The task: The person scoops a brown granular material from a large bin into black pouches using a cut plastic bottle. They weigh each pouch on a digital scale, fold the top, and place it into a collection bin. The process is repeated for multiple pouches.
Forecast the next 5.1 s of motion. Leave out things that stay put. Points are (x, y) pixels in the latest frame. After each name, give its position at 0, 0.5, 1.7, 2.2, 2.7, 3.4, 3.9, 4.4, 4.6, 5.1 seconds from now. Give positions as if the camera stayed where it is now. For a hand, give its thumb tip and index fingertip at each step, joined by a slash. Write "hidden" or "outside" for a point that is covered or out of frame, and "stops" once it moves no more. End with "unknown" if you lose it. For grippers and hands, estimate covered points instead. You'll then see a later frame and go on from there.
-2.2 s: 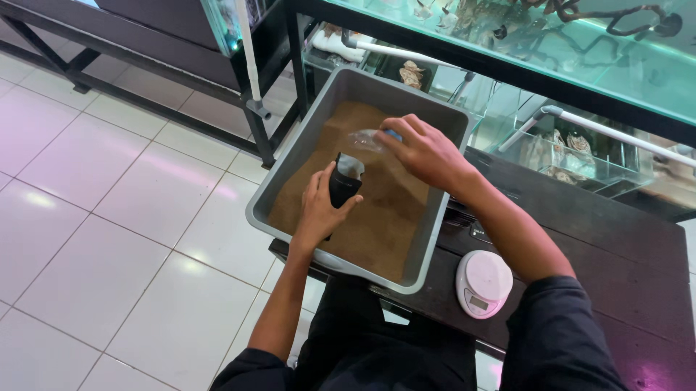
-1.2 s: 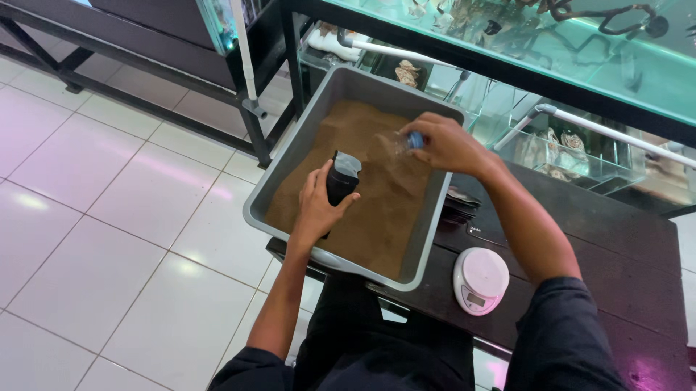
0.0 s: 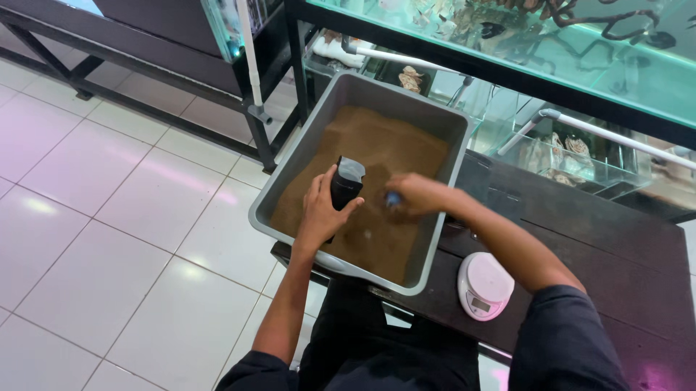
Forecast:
cut clear bottle scoop with blue cap: (383, 202) (378, 146) (408, 160) (367, 151) (379, 233) (388, 144) (389, 159) (377, 215) (406, 174) (370, 150)
right hand: (395, 212)/(384, 196) (397, 155)/(385, 136) (417, 170)/(408, 151) (393, 152)/(379, 145) (382, 250)/(384, 239) (403, 155)/(395, 136) (405, 159)/(396, 151) (378, 227)/(380, 217) (415, 186)/(408, 168) (396, 156)/(378, 137)

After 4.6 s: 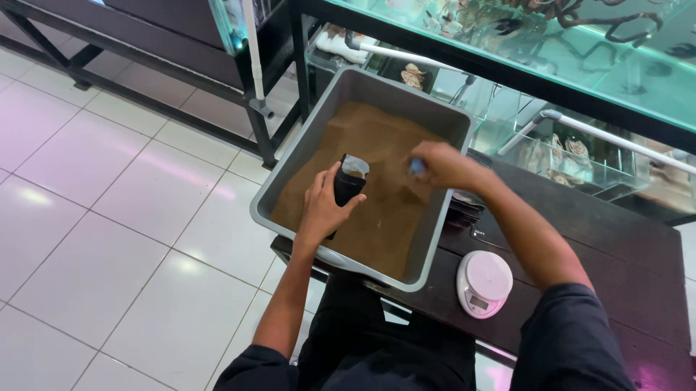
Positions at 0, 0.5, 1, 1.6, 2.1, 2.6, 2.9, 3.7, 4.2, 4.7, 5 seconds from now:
black stand-up pouch: (349, 184) (347, 187) (348, 184) (348, 184) (347, 188) (345, 187) (342, 179) (545, 251) (600, 317) (582, 316) (581, 318)
cut clear bottle scoop with blue cap: (407, 171) (372, 146) (371, 226) (411, 147) (379, 143) (383, 229) stops
left hand: (366, 198)/(338, 163) (366, 198)/(338, 163) (365, 197)/(338, 163) (365, 197)/(338, 163) (365, 199)/(338, 164) (360, 198)/(337, 164) (361, 193)/(330, 149) (556, 279)/(536, 217) (595, 331)/(596, 285) (581, 318)/(576, 287) (571, 315)/(572, 293)
right hand: (416, 183)/(410, 165) (398, 152)/(381, 133) (382, 232)/(379, 233) (423, 158)/(418, 138) (404, 151)/(393, 135) (357, 188)/(364, 186) (355, 180)/(359, 177) (603, 261)/(584, 255) (664, 343)/(644, 331) (600, 344)/(595, 327) (584, 336)/(585, 321)

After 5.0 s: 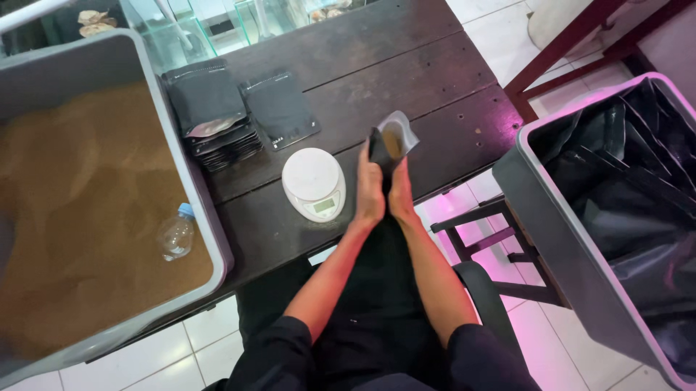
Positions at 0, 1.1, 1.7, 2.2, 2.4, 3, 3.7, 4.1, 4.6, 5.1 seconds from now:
black stand-up pouch: (390, 147) (374, 136) (307, 151) (311, 154) (311, 154) (308, 150) (223, 183) (212, 187) (209, 191) (222, 183)
left hand: (367, 161)/(363, 137) (344, 161)/(347, 158) (275, 173)/(276, 167) (255, 183)/(260, 176) (256, 185)/(261, 177) (279, 167)/(283, 165) (227, 198)/(222, 194) (235, 204)/(221, 194) (235, 207)/(222, 196) (237, 210)/(219, 192)
right hand: (403, 159)/(402, 143) (393, 160)/(394, 152) (337, 162)/(333, 154) (358, 158)/(353, 154) (359, 160)/(352, 156) (326, 168)/(330, 165) (246, 221)/(254, 175) (235, 214)/(231, 163) (229, 216)/(218, 165) (255, 197)/(261, 159)

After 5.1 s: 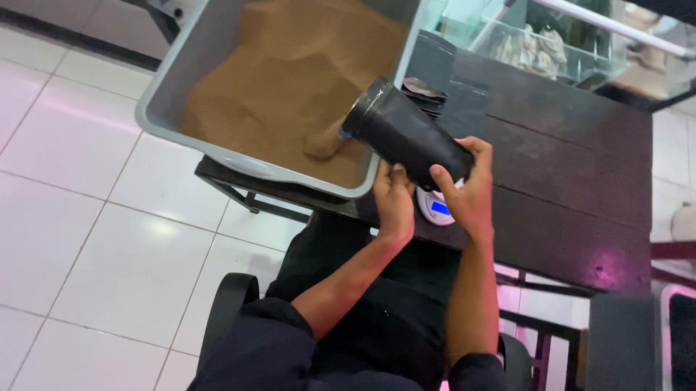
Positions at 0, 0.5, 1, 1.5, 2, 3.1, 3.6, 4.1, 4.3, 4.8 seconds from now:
black stand-up pouch: (407, 135) (469, 157) (481, 165) (475, 169) (479, 171) (407, 126) (410, 125) (432, 136) (467, 152) (475, 172)
left hand: (402, 162)/(400, 139) (436, 160)/(452, 149) (439, 167)/(463, 141) (417, 161)/(432, 144) (450, 172)/(452, 167) (407, 155)/(400, 134) (407, 154)/(400, 135) (412, 149)/(402, 140) (433, 157)/(445, 152) (449, 170)/(460, 157)
right hand: (435, 164)/(462, 141) (447, 190)/(474, 173) (487, 189)/(503, 177) (491, 195)/(493, 187) (470, 200)/(490, 184) (426, 167)/(465, 113) (437, 168)/(475, 121) (424, 186)/(454, 150) (437, 191)/(470, 156) (445, 199)/(485, 172)

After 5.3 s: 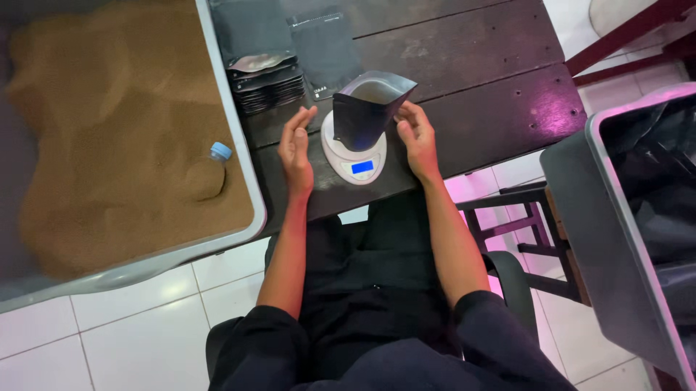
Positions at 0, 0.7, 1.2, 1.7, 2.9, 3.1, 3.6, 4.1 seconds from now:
black stand-up pouch: (367, 111) (370, 105) (313, 98) (256, 121) (292, 105) (334, 99) (360, 104) (356, 109)
left hand: (301, 129)/(307, 110) (338, 122)/(340, 109) (308, 128)/(308, 125) (279, 145)/(263, 134) (283, 145)/(281, 142) (310, 132)/(310, 127) (337, 126)/(331, 113) (303, 137)/(305, 126)
right hand: (400, 118)/(400, 100) (387, 124)/(387, 122) (348, 149)/(374, 94) (293, 155)/(287, 98) (321, 161)/(326, 108) (337, 152)/(351, 107) (354, 147)/(373, 102) (390, 126)/(392, 105)

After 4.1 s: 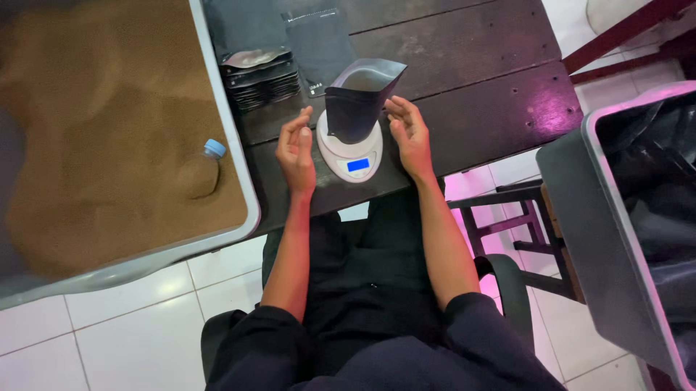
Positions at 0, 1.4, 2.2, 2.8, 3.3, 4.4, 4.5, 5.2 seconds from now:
black stand-up pouch: (359, 101) (270, 108) (240, 123) (283, 102) (352, 105) stops
left hand: (306, 128)/(308, 117) (283, 132)/(271, 128) (279, 139)/(266, 126) (280, 140)/(275, 121) (322, 129)/(328, 110) (311, 140)/(301, 114) (313, 138)/(302, 115) (320, 137)/(311, 118)
right hand: (392, 118)/(394, 96) (310, 157)/(330, 104) (286, 151)/(254, 99) (312, 153)/(322, 103) (348, 148)/(365, 109) (380, 125)/(377, 111) stops

